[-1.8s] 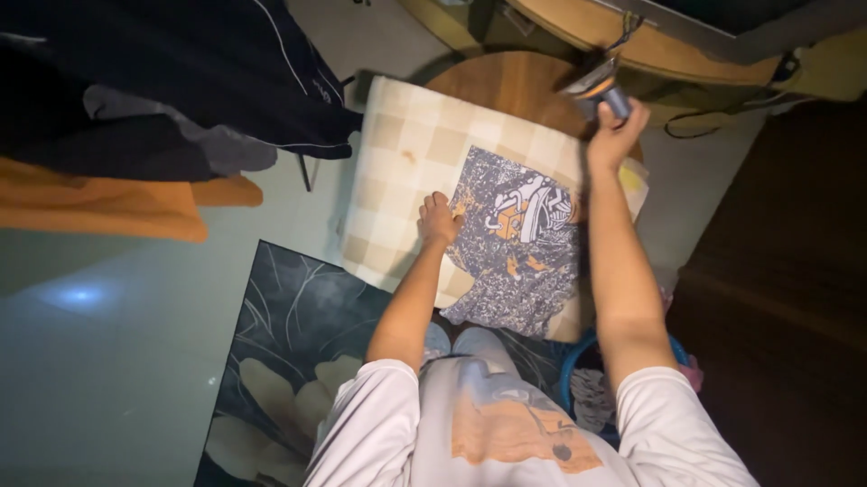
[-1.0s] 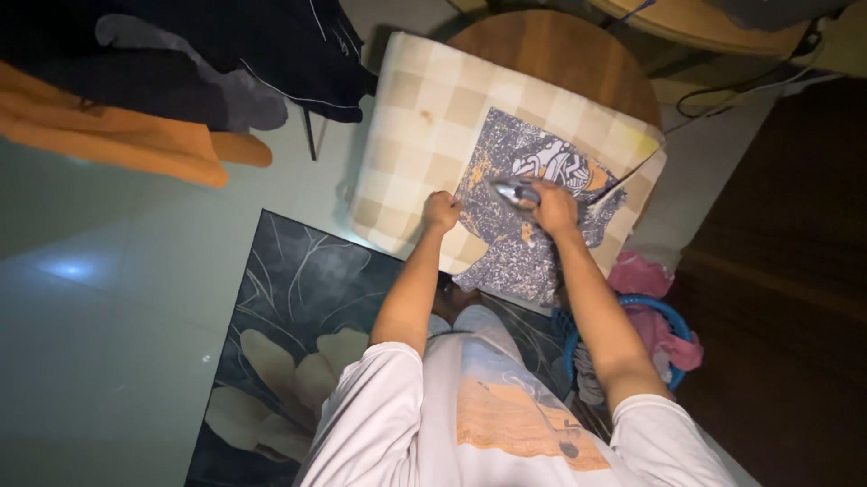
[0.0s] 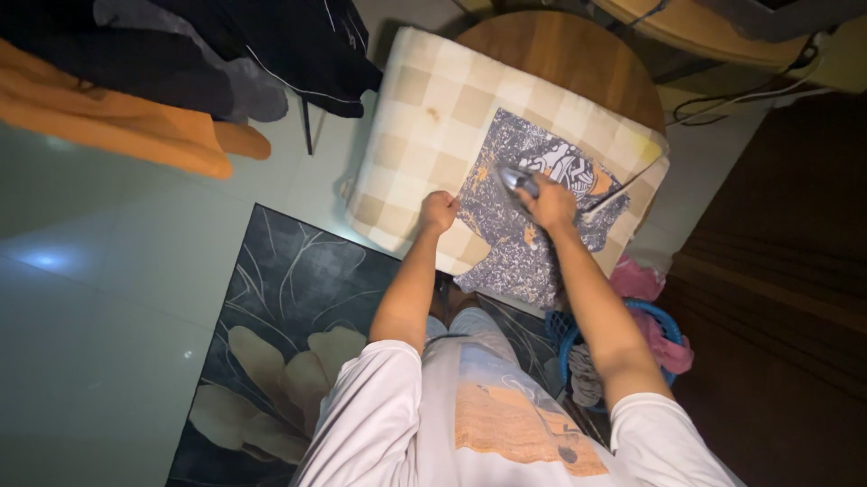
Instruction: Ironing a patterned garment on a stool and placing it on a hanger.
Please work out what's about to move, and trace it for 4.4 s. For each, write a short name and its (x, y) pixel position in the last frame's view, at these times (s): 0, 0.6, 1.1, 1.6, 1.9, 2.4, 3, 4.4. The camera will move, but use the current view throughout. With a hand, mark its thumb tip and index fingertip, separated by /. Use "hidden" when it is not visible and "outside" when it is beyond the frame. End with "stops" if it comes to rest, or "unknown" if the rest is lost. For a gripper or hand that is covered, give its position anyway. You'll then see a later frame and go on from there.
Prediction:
clothes iron: (528, 188) (540, 168) (529, 161) (539, 196) (585, 178) (576, 185) (553, 200) (571, 172)
left hand: (459, 199)/(454, 206) (459, 204)/(451, 210) (452, 204)/(445, 209) (454, 196)/(449, 200) (459, 188)/(464, 169) (458, 222)/(482, 153) (455, 191)/(476, 156) (456, 195)/(463, 155)
right hand: (511, 195)/(525, 181) (525, 165)/(544, 153) (509, 166)/(525, 150) (513, 216)/(519, 195) (556, 183)/(573, 174) (546, 198)/(561, 179) (530, 220)/(543, 201) (554, 180)/(569, 175)

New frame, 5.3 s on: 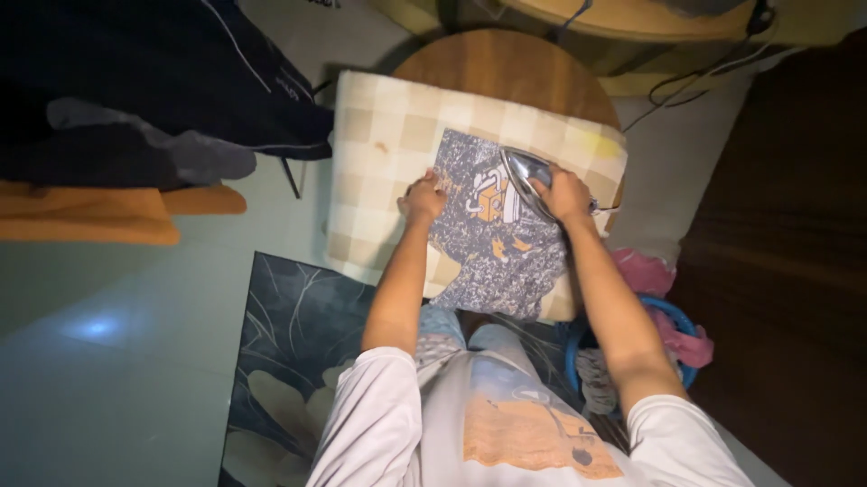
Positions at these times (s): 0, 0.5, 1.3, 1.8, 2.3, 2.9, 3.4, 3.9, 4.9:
clothes iron: (532, 180) outside (567, 1) (569, 18) (537, 94) stops
grey patterned garment: (499, 227) (531, 214) (530, 215) (532, 219) (514, 235) (473, 262) (323, 271) (244, 296) (290, 267)
left hand: (440, 194)/(435, 175) (492, 134)/(490, 115) (507, 154)/(504, 138) (523, 159)/(505, 141) (493, 166)/(486, 161) (462, 182)/(457, 158) (323, 207)/(327, 187) (211, 228)/(210, 214) (273, 211)/(252, 187)
right hand: (529, 182)/(544, 171) (601, 37)/(623, 22) (567, 71)/(576, 61) (563, 79)/(593, 58) (572, 209)/(577, 200) (479, 213)/(473, 179) (327, 224)/(312, 188) (277, 253)/(264, 220) (269, 203)/(265, 181)

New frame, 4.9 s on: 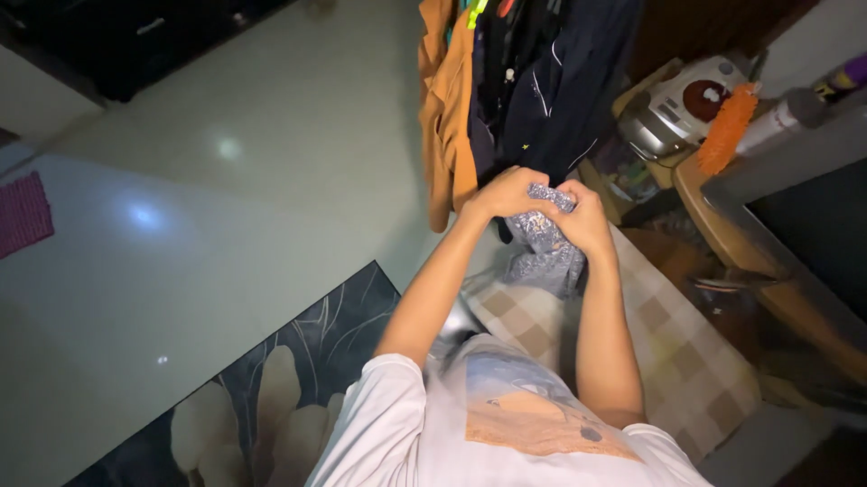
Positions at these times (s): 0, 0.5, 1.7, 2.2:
grey patterned garment: (545, 241) (530, 246) (497, 209) (505, 190)
left hand: (554, 208)/(546, 190) (548, 194)/(545, 178) (487, 164)/(469, 149) (494, 200)/(488, 183)
right hand: (545, 205)/(554, 194) (535, 191)/(538, 182) (512, 173)/(519, 174) (513, 187)/(516, 165)

